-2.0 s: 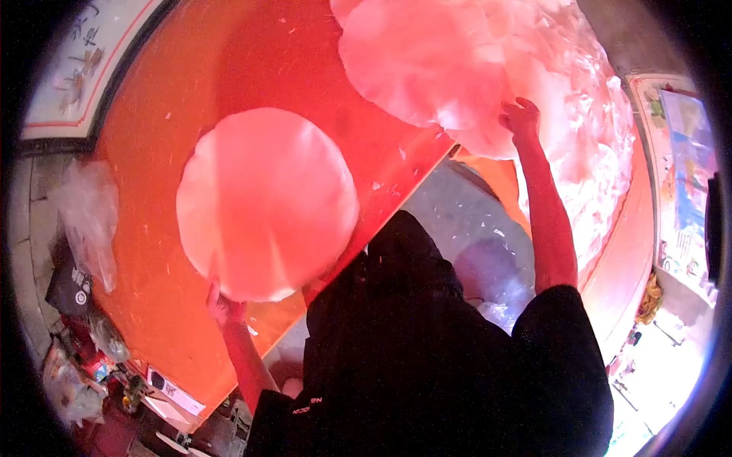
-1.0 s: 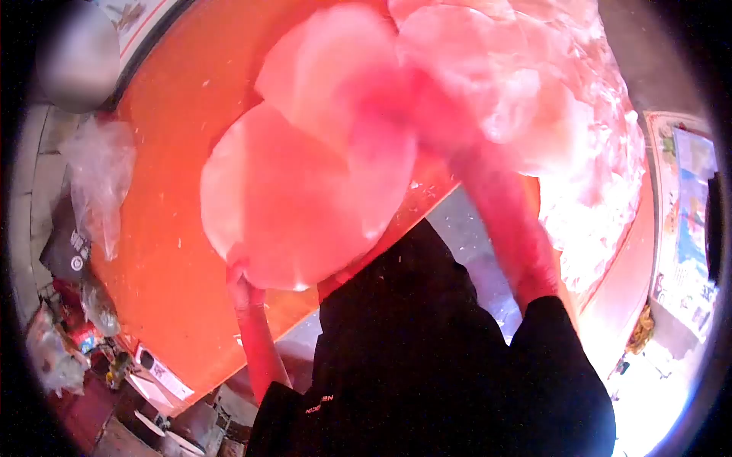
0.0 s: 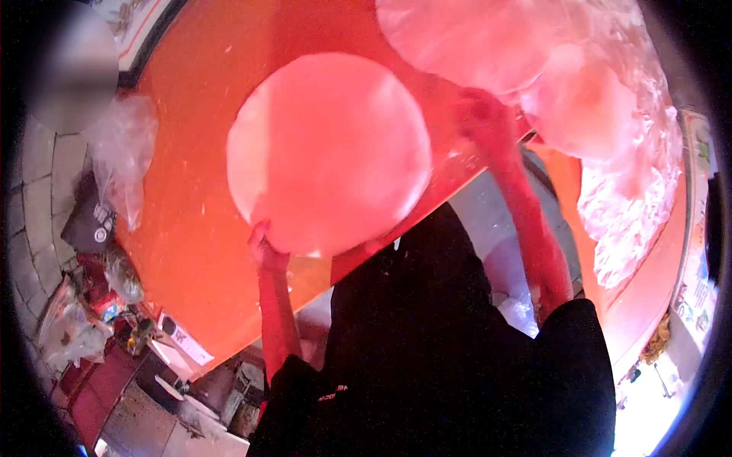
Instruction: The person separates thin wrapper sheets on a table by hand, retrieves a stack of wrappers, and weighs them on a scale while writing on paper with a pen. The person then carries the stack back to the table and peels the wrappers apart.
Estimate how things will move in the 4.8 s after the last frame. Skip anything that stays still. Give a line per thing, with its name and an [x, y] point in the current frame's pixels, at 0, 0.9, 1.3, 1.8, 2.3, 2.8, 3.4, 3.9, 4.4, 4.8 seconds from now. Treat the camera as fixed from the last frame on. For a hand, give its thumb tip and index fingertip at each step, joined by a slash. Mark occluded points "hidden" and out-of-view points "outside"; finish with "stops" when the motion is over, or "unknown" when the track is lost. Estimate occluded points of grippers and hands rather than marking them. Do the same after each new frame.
stack of round wrappers: [328, 154] [298, 175] [298, 187] [302, 176] [291, 180] [284, 187] [280, 187] [254, 188] [243, 201] [249, 202]
thin round wrapper: hidden hidden [379, 96] [492, 94] stops
thin round wrapper: hidden hidden hidden hidden hidden [412, 49] outside hidden hidden hidden
left hand: [260, 223]/[267, 204] [255, 220]/[240, 186] [252, 230]/[252, 209] [232, 237]/[238, 218] [242, 231]/[237, 209] [225, 245]/[231, 232] [216, 249]/[224, 229] [227, 239]/[221, 216] stops
right hand: [454, 111]/[460, 93] [300, 211]/[303, 207] [428, 115]/[426, 113] [485, 117]/[510, 97] [290, 207]/[297, 198] outside unknown

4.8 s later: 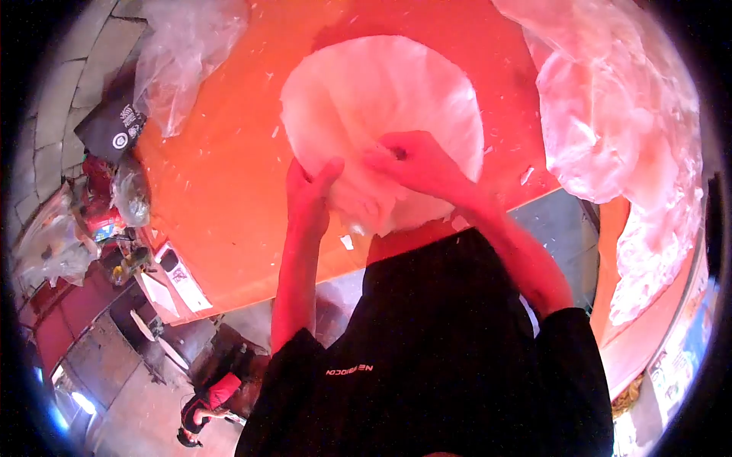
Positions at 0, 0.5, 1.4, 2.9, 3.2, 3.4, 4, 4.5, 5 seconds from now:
stack of round wrappers: [382, 131] [382, 131] [385, 125] [400, 121] [398, 127] [368, 144] [376, 135] [380, 127] [373, 133]
left hand: [338, 160]/[329, 140] [345, 158]/[330, 134] [329, 173]/[322, 160] [323, 173]/[312, 151] [309, 177]/[310, 155] [295, 188]/[294, 168] [285, 184]/[297, 159] [325, 171]/[316, 148] [309, 172]/[301, 159]
right hand: [368, 166]/[377, 160] [379, 169]/[379, 171] [379, 162]/[389, 162] [416, 114]/[413, 102] [417, 108]/[412, 93] [599, 5]/outside unknown

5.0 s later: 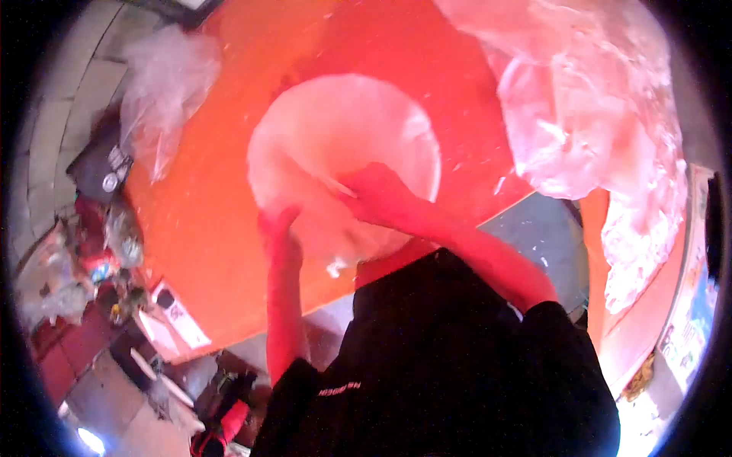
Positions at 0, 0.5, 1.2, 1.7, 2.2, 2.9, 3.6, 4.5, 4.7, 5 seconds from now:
stack of round wrappers: [343, 166] [346, 169] [349, 158] [323, 188] [332, 172] [311, 200] [337, 184] [304, 201] [319, 196] [320, 195]
thin round wrapper: hidden hidden hidden [444, 80] [488, 48] hidden hidden hidden hidden hidden
thin round wrapper: hidden hidden hidden hidden hidden [406, 110] [530, 117] hidden hidden hidden
thin round wrapper: hidden hidden hidden hidden hidden hidden hidden [434, 118] [495, 128] [505, 113]
left hand: [288, 208]/[280, 196] [270, 220]/[275, 200] [300, 213]/[288, 190] [267, 231]/[267, 210] [289, 228]/[281, 200] [257, 246]/[253, 225] [256, 223]/[259, 205] [246, 247]/[256, 237] [248, 246]/[258, 234] [246, 248]/[255, 228]
right hand: [345, 191]/[350, 185] outside [347, 176]/[353, 173] [489, 46]/[484, 48] [391, 161]/[393, 136] [468, 131]/[464, 116] [324, 238]/[330, 215] [535, 134]/[526, 133] [562, 130]/[563, 135] [577, 100]/[582, 102]

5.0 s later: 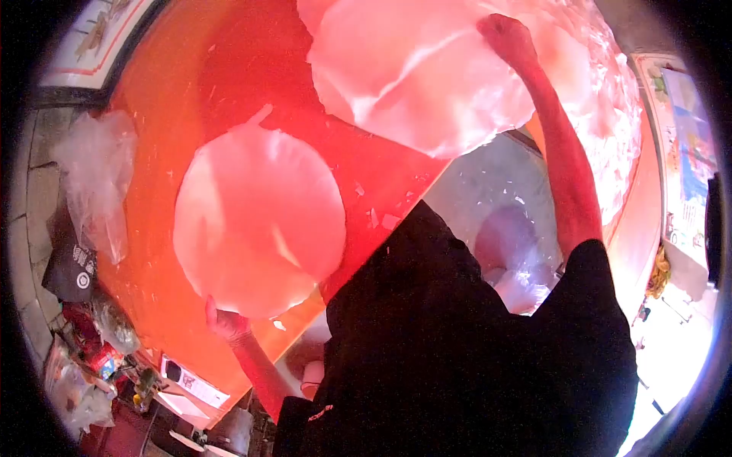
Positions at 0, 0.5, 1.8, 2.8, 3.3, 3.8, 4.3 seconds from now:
stack of round wrappers: [260, 221] [261, 219] [232, 232] [232, 229] [221, 231] [254, 256] [232, 231]
thin round wrapper: hidden hidden hidden hidden hidden [181, 174] outside
left hand: [210, 297]/[212, 275] [224, 295]/[221, 277] [226, 280]/[216, 262] [213, 298]/[209, 278] [219, 282]/[208, 275] [227, 306]/[217, 295] [222, 298]/[220, 279]
right hand: [481, 27]/[487, 28] [421, 132]/[413, 110] [250, 269]/[245, 254] [249, 104]/[250, 76] [232, 268]/[226, 255] [197, 153]/[201, 145] outside

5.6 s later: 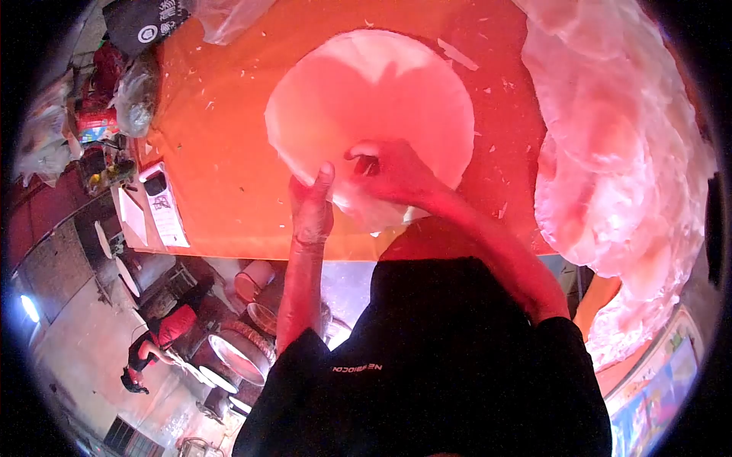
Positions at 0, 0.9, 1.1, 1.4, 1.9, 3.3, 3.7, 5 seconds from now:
stack of round wrappers: [369, 123] [357, 143] [341, 165] [360, 140] [366, 123] [519, 110] [570, 188] hidden
thin round wrapper: hidden [389, 98] [456, 72] [549, 76] [549, 76] [549, 76] hidden hidden
left hand: [326, 165]/[322, 145] [300, 192]/[297, 175] [283, 202]/[282, 185] [292, 201]/[294, 180] [319, 177]/[309, 159] [515, 149]/[500, 103] [558, 257]/[570, 236] [522, 347]/[529, 340]
right hand: [349, 183]/[355, 155] [381, 150]/[382, 142] [518, 69]/[512, 62] [604, 65]/[623, 60] [359, 187]/[354, 168] [525, 169]/[515, 115] [566, 244]/[573, 234] [387, 360]/[382, 355]

